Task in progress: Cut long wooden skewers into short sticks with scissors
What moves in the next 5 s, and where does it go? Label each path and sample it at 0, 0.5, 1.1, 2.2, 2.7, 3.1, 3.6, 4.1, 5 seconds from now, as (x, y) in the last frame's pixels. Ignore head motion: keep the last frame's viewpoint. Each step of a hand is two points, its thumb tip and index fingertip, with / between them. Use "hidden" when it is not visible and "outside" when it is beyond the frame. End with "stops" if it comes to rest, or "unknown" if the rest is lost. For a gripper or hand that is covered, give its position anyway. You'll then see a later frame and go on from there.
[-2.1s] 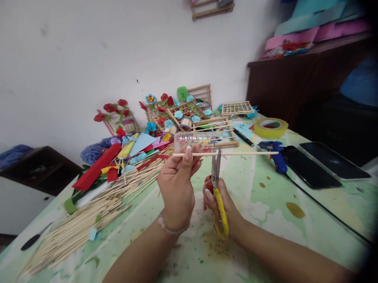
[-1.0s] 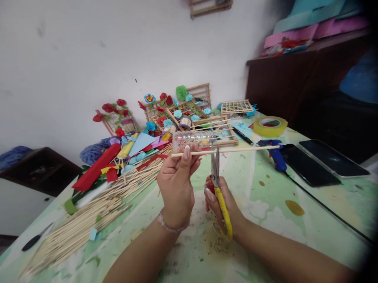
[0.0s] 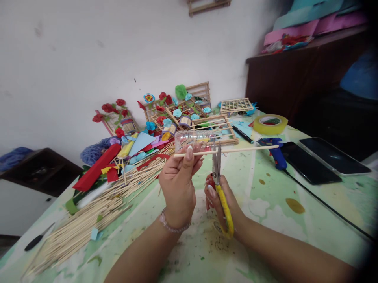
scissors with yellow and red handles: (217, 185) (218, 184) (217, 184) (216, 182) (216, 178) (220, 177) (216, 178) (213, 179) (213, 179)
long wooden skewer: (226, 151) (226, 150) (225, 150) (216, 148) (216, 146) (214, 146) (212, 147) (213, 146) (217, 147)
left hand: (190, 150)/(194, 154) (190, 150)/(194, 154) (191, 150)/(194, 154) (192, 149)/(193, 150) (188, 146)/(188, 143) (179, 158)/(176, 163) (173, 154)/(172, 151) (185, 157)/(189, 155) (189, 158)/(195, 155)
right hand: (206, 188)/(207, 186) (207, 187)/(208, 187) (206, 187)/(208, 187) (202, 188)/(209, 193) (203, 186)/(210, 190) (207, 186)/(213, 188) (207, 189)/(212, 189) (207, 193)/(213, 192) (203, 185)/(208, 190)

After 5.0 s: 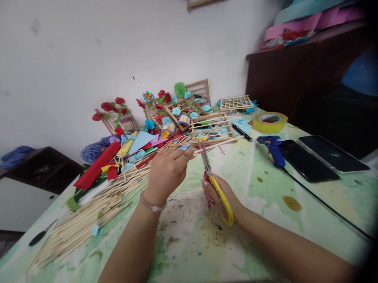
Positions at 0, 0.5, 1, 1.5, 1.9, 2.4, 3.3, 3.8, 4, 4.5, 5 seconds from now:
left hand: (186, 156)/(192, 153) (186, 158)/(195, 155) (186, 156)/(192, 154) (193, 157)/(194, 159) (192, 156)/(193, 160) (193, 157)/(190, 165) (192, 157)/(189, 162) (194, 156)/(196, 155) (194, 156)/(197, 155) (190, 156)/(194, 153) (193, 157)/(194, 159)

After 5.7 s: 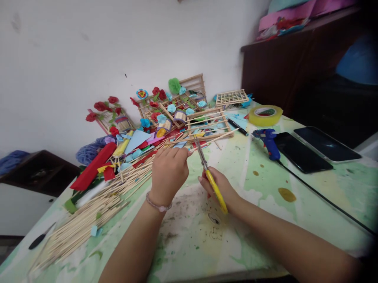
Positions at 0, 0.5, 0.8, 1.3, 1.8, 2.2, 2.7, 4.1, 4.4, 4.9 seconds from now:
scissors with yellow and red handles: (207, 171) (205, 172) (206, 171) (203, 170) (217, 164) (219, 167) stops
long wooden skewer: (210, 142) (207, 142) (206, 142) (204, 139) (202, 133) (198, 150) (209, 169) (214, 162) (213, 182) (202, 179)
short wooden stick: hidden hidden hidden hidden hidden hidden hidden hidden (206, 160) (197, 167)
left hand: (186, 154)/(186, 158) (185, 154)/(184, 163) (185, 152)/(182, 162) (176, 147)/(176, 157) (173, 146)/(172, 161) (178, 153)/(170, 167) (193, 162)/(182, 176) (211, 156)/(214, 157) (210, 158)/(210, 165) (206, 163)/(202, 166)
right hand: (199, 179)/(205, 181) (199, 181)/(205, 183) (199, 180)/(206, 183) (195, 180)/(200, 176) (215, 169)/(220, 164) (220, 161)/(220, 164) (215, 160)/(228, 175) (216, 154)/(221, 173) (213, 156)/(218, 174) (202, 169)/(197, 163)

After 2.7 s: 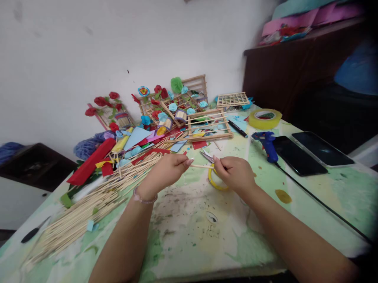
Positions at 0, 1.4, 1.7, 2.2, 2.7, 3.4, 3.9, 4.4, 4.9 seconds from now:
long wooden skewer: (210, 167) (214, 161) (212, 181) (202, 177) (209, 176) (224, 153) (211, 161) (207, 172) (205, 183)
short wooden stick: hidden hidden (207, 159) (197, 166) (205, 157) (198, 160) (201, 164) (203, 167) (204, 172)
left hand: (194, 160)/(182, 173) (212, 155)/(214, 157) (210, 157)/(210, 164) (206, 162)/(202, 164) (207, 157)/(214, 158) (195, 148)/(199, 149) (203, 152)/(207, 152) (206, 154)/(210, 153) (208, 156)/(210, 155)
right hand: (215, 159)/(227, 174) (216, 153)/(221, 173) (213, 155)/(218, 173) (203, 168)/(197, 161) (208, 161)/(205, 171) (223, 151)/(212, 154) (209, 162)/(204, 164) (203, 166)/(204, 172) (202, 170)/(200, 175)

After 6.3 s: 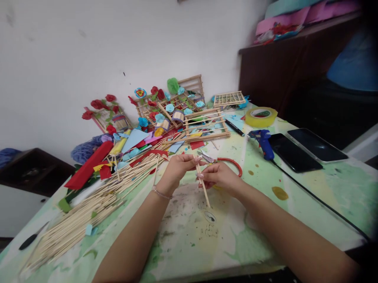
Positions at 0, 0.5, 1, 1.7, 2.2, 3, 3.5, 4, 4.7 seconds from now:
scissors with yellow and red handles: (216, 162) (216, 162) (216, 162) (216, 162) (216, 162) (214, 166) (214, 165) (211, 143) (205, 167)
long wooden skewer: (204, 186) (203, 191) (203, 187) (202, 187) (201, 196) (187, 152) (182, 150) (176, 145) (185, 149)
short wooden stick: (198, 171) (198, 174) (197, 171) (189, 178) (195, 196) (178, 166) (175, 161) (170, 156) (177, 159)
left hand: (202, 159)/(202, 162) (202, 158)/(203, 164) (199, 156)/(199, 161) (190, 164)/(193, 156) (189, 195)/(189, 205) (187, 160)/(184, 168) (183, 155)/(181, 163) (177, 153)/(175, 162) (181, 160)/(179, 170)
right hand: (196, 177)/(198, 182) (196, 177)/(198, 184) (194, 176)/(196, 183) (198, 190)/(203, 198) (209, 198)/(213, 206) (220, 171)/(222, 166) (221, 180)/(223, 170) (214, 161)/(213, 153) (207, 186)/(206, 174)

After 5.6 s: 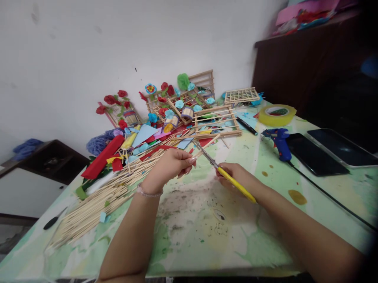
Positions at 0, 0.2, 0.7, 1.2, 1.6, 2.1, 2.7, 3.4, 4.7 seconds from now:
scissors with yellow and red handles: (220, 170) (218, 170) (218, 170) (218, 170) (218, 172) (220, 174) (219, 167) (222, 168) (226, 161)
long wooden skewer: (202, 151) (201, 152) (201, 152) (205, 152) (205, 155) (209, 157) (211, 145) (216, 145) hidden
short wooden stick: (194, 159) (194, 159) (193, 159) (196, 160) (195, 163) (197, 167) hidden hidden (195, 168)
left hand: (198, 160)/(194, 169) (197, 160)/(193, 169) (196, 160)/(191, 168) (199, 160)/(194, 169) (198, 163)/(191, 172) (198, 166)/(191, 175) (198, 155)/(197, 155) (201, 158)/(199, 167) (194, 168)/(194, 174)
right hand: (221, 181)/(223, 180) (219, 180)/(221, 181) (215, 179)/(224, 183) (209, 179)/(214, 176) (209, 180)/(213, 177) (217, 180)/(215, 174) (211, 174)/(218, 178) (211, 174)/(213, 171) (223, 170)/(222, 170)

